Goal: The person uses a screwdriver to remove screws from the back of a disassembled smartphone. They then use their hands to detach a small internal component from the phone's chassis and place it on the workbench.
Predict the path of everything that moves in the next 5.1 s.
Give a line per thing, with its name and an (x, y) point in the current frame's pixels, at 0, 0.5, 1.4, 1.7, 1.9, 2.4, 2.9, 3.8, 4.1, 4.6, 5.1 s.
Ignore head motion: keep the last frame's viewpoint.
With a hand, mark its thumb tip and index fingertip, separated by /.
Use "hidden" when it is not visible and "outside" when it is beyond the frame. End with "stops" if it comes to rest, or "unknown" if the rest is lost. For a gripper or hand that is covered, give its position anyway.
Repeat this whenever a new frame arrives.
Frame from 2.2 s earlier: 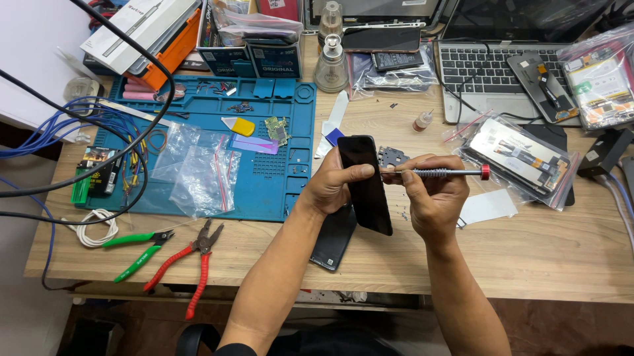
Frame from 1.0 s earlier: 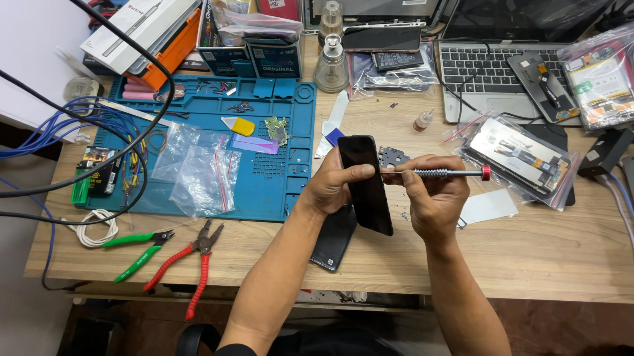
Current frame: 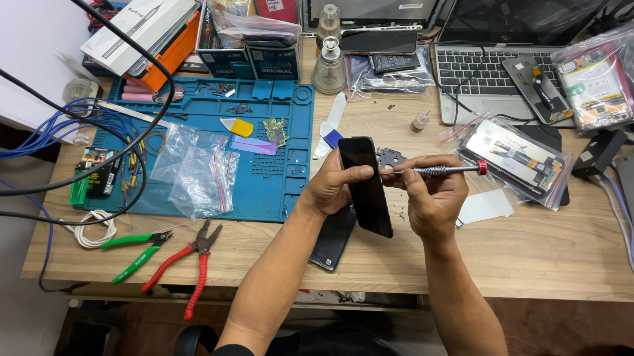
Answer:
opened black smartphone: (366, 188) (365, 187) (325, 156) (319, 160) (317, 170) (312, 172) (301, 170) (355, 138) (365, 148) (382, 160) (381, 160)
silver screwdriver with red cap: (437, 171) (435, 171) (390, 144) (366, 142) (352, 149) (358, 153) (365, 132) stops
left hand: (375, 174)/(373, 154) (376, 172)/(372, 151) (292, 118)/(306, 121) (294, 123)/(323, 118) (291, 127)/(330, 117) (284, 134)/(324, 116) (267, 130)/(310, 106) (353, 142)/(351, 133) (365, 150)/(361, 143) (380, 166)/(376, 157) (380, 164)/(376, 155)
right hand: (405, 169)/(419, 165) (404, 168)/(418, 164) (389, 163)/(396, 135) (367, 160)/(370, 137) (355, 165)/(357, 145) (356, 158)/(360, 144) (327, 195)/(334, 156) (380, 149)/(376, 132) (384, 146)/(380, 138) (395, 143)/(398, 137) (400, 141)/(399, 136)

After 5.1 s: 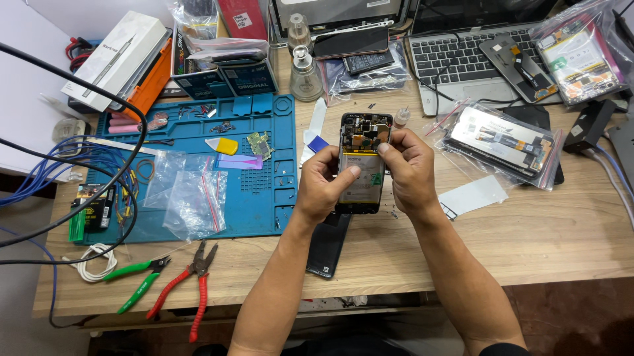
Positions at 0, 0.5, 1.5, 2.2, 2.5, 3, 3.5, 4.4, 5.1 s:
opened black smartphone: (362, 163) (362, 163) (358, 172) (362, 173) (359, 174) (362, 171) (358, 171) (338, 161) (319, 162)
left hand: (360, 167)/(356, 159) (359, 167)/(356, 158) (355, 162)/(351, 169) (356, 166)/(355, 168) (357, 165)/(355, 161) (349, 161)/(351, 166) (346, 162)/(344, 170) (321, 148)/(325, 147) (301, 135)/(327, 131)
right hand: (377, 142)/(376, 137) (377, 145)/(374, 139) (356, 159)/(358, 151) (360, 165)/(359, 154) (359, 165)/(358, 154) (361, 159)/(364, 149) (360, 162)/(360, 152) (390, 133)/(382, 127) (377, 177)/(385, 148)

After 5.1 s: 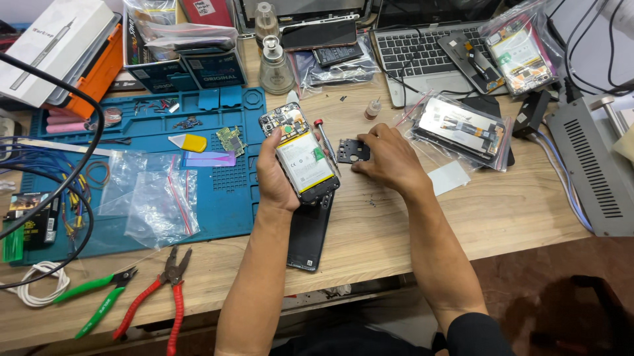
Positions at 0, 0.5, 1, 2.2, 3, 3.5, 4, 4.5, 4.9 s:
opened black smartphone: (300, 153) (311, 158) (344, 176) (342, 177) stops
black motherboard cover plate: (353, 151) (367, 135) (358, 134) (349, 142) (340, 138) (340, 137) (340, 137) (342, 141) (341, 144)
left hand: (282, 125)/(306, 121) (287, 126)/(316, 118) (330, 145)/(358, 144) (330, 145)/(340, 147) (317, 142)/(325, 143) (318, 141)/(323, 143) (320, 143)/(325, 143) (326, 147)/(331, 145) (320, 150)/(317, 125)
right hand: (354, 167)/(360, 139) (375, 134)/(375, 122) (369, 130)/(370, 114) (362, 130)/(359, 120) (358, 142)/(354, 135) (360, 141)/(355, 133) (361, 141)/(355, 133) (361, 134)/(359, 135) (359, 136)/(361, 142)

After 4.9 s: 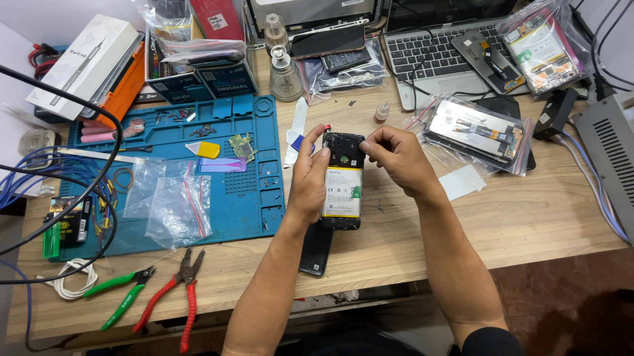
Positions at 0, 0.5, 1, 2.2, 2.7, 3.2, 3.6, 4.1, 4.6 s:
black motherboard cover plate: (344, 150) (345, 151) (347, 151) (347, 152) (348, 152) (356, 158) stops
left hand: (324, 157)/(322, 131) (327, 155)/(328, 130) (328, 156)/(329, 130) (327, 154)/(329, 130) (329, 151)/(338, 138) (338, 156)/(349, 145) (340, 154)/(349, 144) (339, 158)/(344, 157) (339, 159)/(344, 160)
right hand: (362, 142)/(365, 148) (361, 141)/(369, 142) (361, 144)/(362, 131) (366, 144)/(362, 133) (367, 142)/(360, 134) (365, 143)/(360, 141) (356, 149)/(353, 143) (359, 143)/(354, 135) (357, 146)/(352, 133)

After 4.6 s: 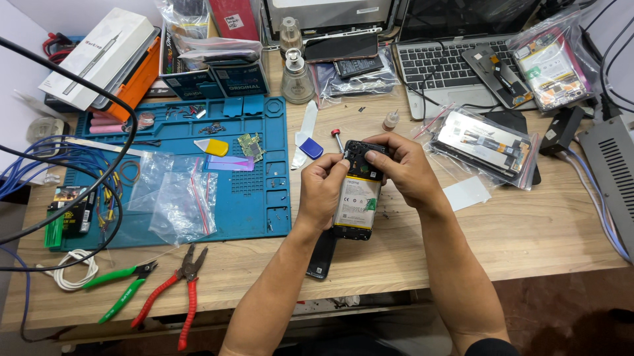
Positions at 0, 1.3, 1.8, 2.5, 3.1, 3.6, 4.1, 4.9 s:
opened black smartphone: (359, 190) (357, 184) (358, 185) (360, 189) (361, 189) (354, 184) (354, 185) (295, 160)
black motherboard cover plate: (365, 159) (362, 153) (364, 152) (367, 158) (367, 159) (352, 152) (388, 119) (355, 144)
left hand: (349, 163)/(354, 164) (343, 158)/(352, 153) (346, 157)/(355, 151) (353, 163)/(359, 158) (352, 160)/(360, 161) (331, 156)/(342, 154) (332, 156)/(345, 149) (266, 138)/(285, 130)
right hand: (367, 151)/(363, 139) (366, 173)/(370, 133) (366, 154)/(367, 127) (365, 155)/(368, 146) (366, 154)/(371, 132) (358, 168)/(365, 134) (404, 130)/(389, 132) (356, 149)/(361, 135)

